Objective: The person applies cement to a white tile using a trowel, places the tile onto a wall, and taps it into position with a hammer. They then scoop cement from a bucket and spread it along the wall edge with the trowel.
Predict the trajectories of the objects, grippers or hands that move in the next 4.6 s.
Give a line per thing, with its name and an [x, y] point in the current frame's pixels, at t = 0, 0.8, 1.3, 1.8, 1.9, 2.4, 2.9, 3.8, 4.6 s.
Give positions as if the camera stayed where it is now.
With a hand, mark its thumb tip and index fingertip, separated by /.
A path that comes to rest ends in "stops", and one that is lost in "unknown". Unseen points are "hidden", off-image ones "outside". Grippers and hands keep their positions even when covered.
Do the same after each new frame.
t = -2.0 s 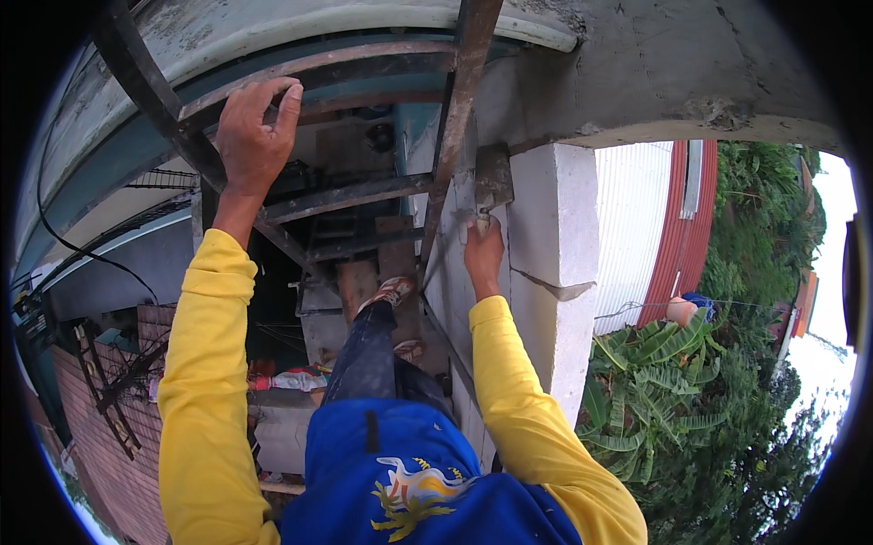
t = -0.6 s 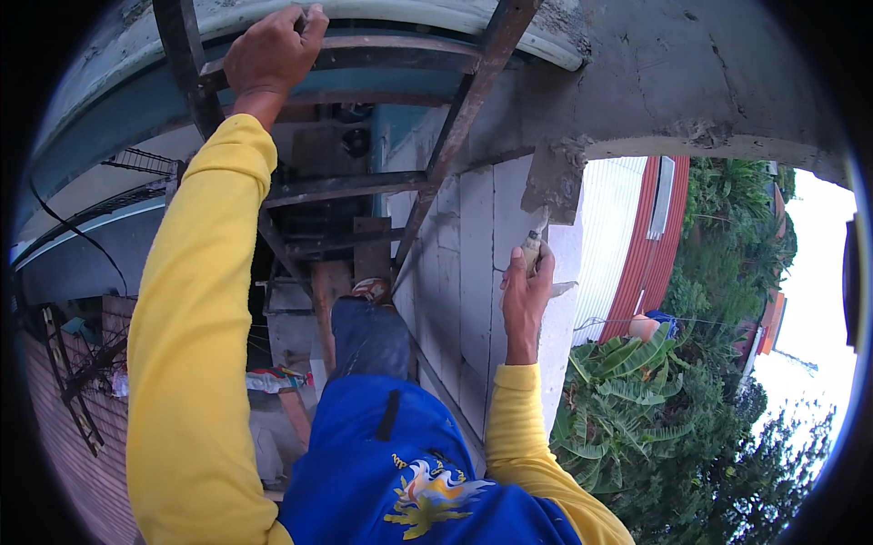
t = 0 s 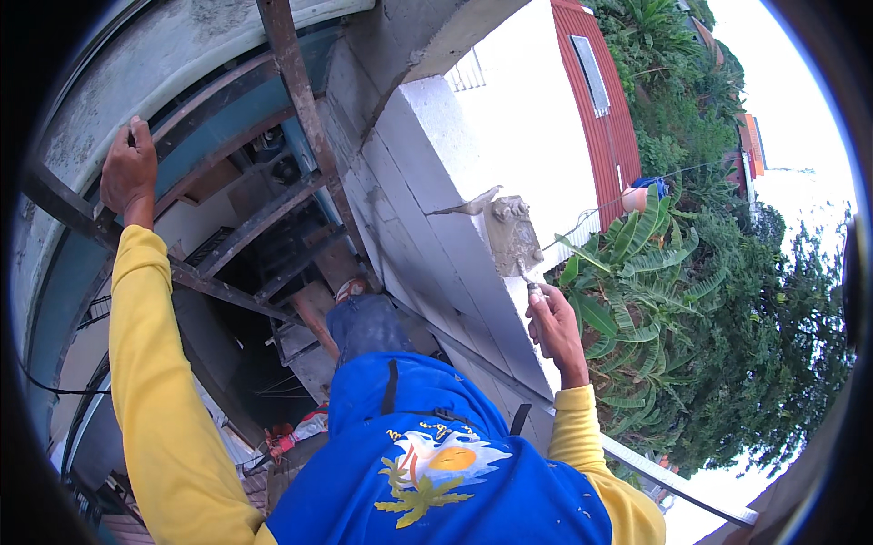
metal trowel with wooden handle: [518, 256] [508, 241] [433, 256] [480, 243] [467, 242] [393, 175] [402, 186] [456, 178] [405, 230]
right hand: [534, 297]/[532, 289] [507, 292]/[511, 282] [435, 295]/[441, 289] [476, 301]/[483, 290] [467, 296]/[475, 283] [393, 211]/[402, 201] [395, 223]/[408, 213] [431, 217]/[436, 211] [389, 267]/[408, 258]

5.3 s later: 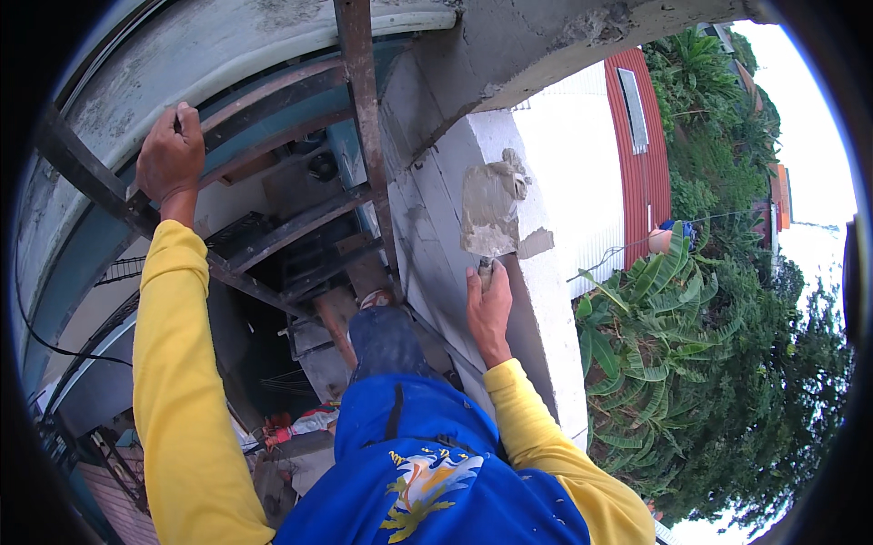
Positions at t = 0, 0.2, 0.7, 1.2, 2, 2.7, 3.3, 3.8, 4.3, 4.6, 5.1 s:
metal trowel with wooden handle: [488, 229] [442, 228] [452, 193] [427, 207] [425, 194] [443, 187] [461, 209] [580, 245] [531, 274] [563, 307] [559, 191]
right hand: [470, 271]/[486, 262] [430, 265]/[447, 257] [430, 221]/[432, 226] [419, 231]/[426, 229] [416, 215]/[428, 210] [429, 209]/[439, 207] [441, 239]/[436, 247] [563, 300]/[580, 287] [537, 323]/[553, 306] [549, 348]/[564, 342] [592, 254]/[599, 234]

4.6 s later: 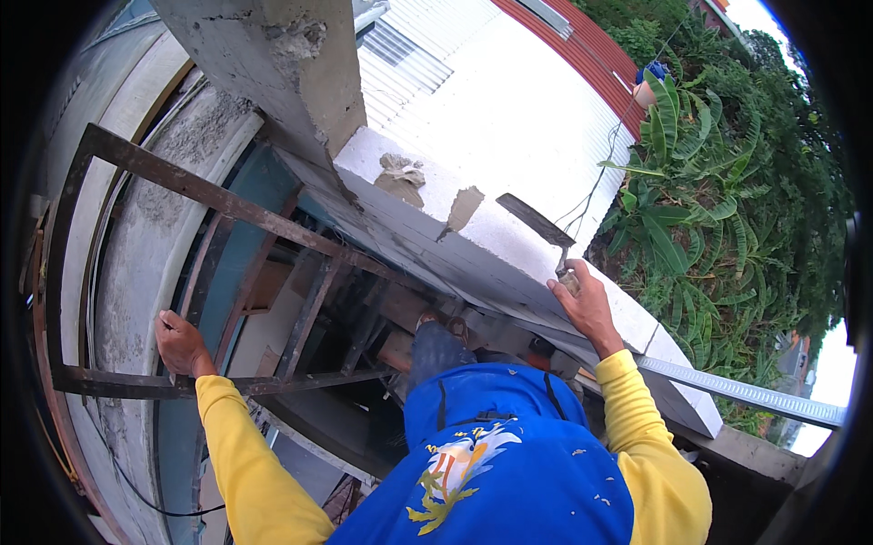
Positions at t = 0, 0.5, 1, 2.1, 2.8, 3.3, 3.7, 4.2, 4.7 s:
metal trowel with wooden handle: [550, 233] [450, 149] [443, 167] [536, 247] [568, 386] [540, 431] [542, 413] stops
left hand: [163, 311]/[166, 316] [163, 308]/[165, 313] [165, 307]/[169, 313] [163, 308]/[163, 312] [202, 289]/[196, 294] [376, 287]/[357, 293] [544, 380]/[541, 366] [541, 356]/[539, 349] [527, 349]/[527, 340]
right hand: [551, 282]/[564, 267] [509, 180]/[501, 159] [498, 179]/[505, 176] [561, 297]/[565, 278] [571, 423]/[580, 416] [539, 429]/[536, 430] [543, 413]/[538, 413] [518, 414]/[516, 415] [499, 396]/[508, 401]

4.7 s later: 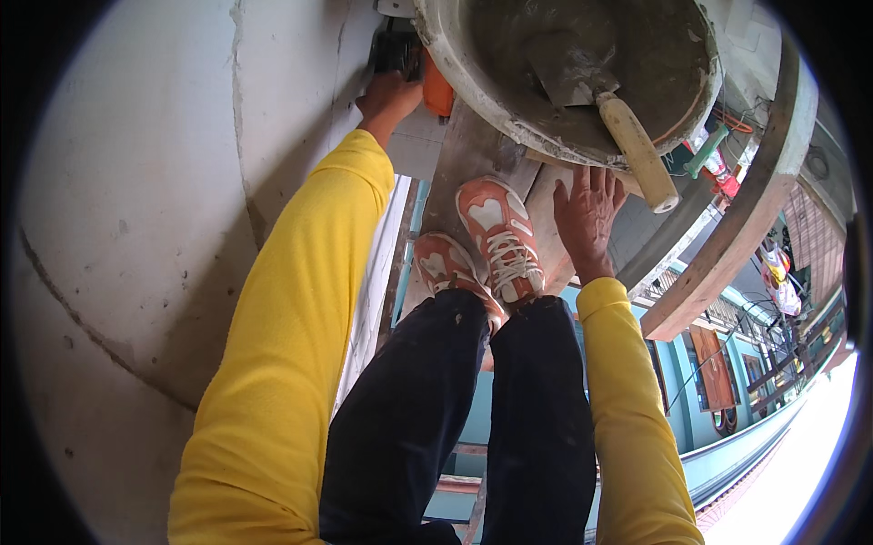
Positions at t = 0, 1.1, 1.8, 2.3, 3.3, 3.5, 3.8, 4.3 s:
small sledgehammer with wooden handle: [570, 161] [560, 199] [518, 374] [567, 506] outside outside outside outside
left hand: [423, 82]/[404, 77] [421, 92]/[413, 97] [404, 297]/[398, 297] outside outside outside outside outside/[307, 543]
right hand: [563, 185]/[580, 155] [541, 195]/[554, 160] [527, 391]/[554, 337] [583, 502]/[635, 432] outside outside outside outside

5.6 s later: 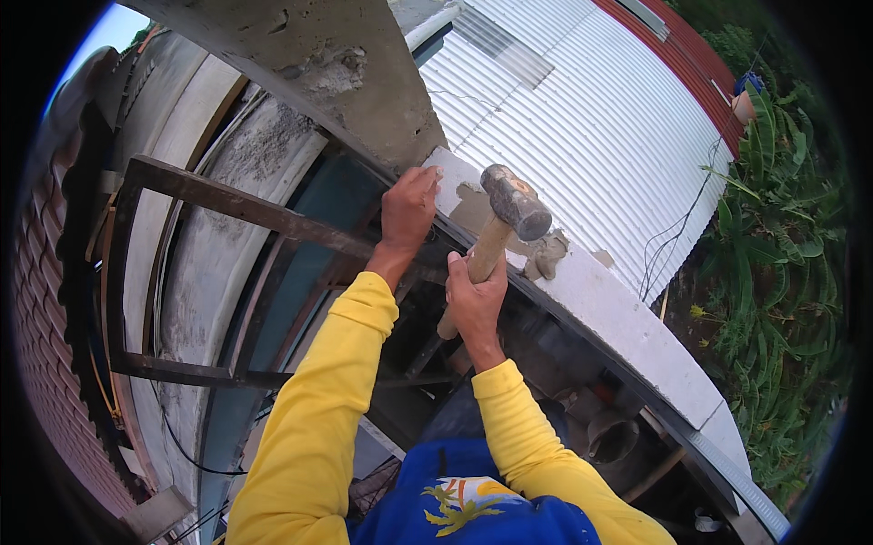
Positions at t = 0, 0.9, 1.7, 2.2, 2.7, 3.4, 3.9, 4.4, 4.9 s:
small sledgehammer with wooden handle: [491, 243] [468, 243] [480, 250] [458, 240] [465, 242] [463, 243] [482, 268] [476, 264] [438, 233]
left hand: [435, 182]/[440, 169] [440, 192]/[449, 179] [439, 187]/[448, 177] [440, 182]/[448, 171] [430, 202]/[443, 174] [429, 204]/[442, 173] [272, 286]/[255, 275] [281, 315]/[258, 300] [276, 308]/[259, 297]
right hand: [453, 256]/[467, 253] [441, 258]/[453, 258] [439, 260]/[449, 259] [430, 254]/[439, 253] [433, 257]/[443, 257] [432, 254]/[443, 253] [440, 261]/[450, 267] [429, 249]/[439, 253] [418, 245]/[429, 249]

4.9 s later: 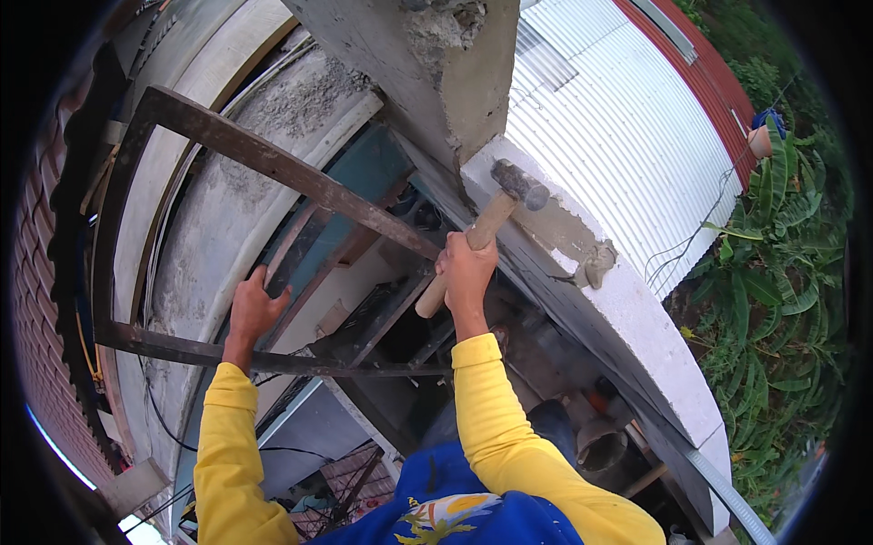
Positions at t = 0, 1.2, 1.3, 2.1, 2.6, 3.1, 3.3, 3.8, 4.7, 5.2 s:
small sledgehammer with wooden handle: [484, 226] [573, 305] [536, 279] [547, 280] [556, 289] [555, 289] [488, 218] [500, 222] [502, 221] [523, 237]
right hand: [461, 237]/[473, 242] [528, 264]/[543, 275] [489, 241]/[501, 247] [500, 246]/[513, 253] [509, 246]/[519, 259] [513, 246]/[520, 257] [450, 225]/[459, 229] [463, 228]/[472, 232] [458, 228]/[469, 233] [475, 229]/[483, 234]

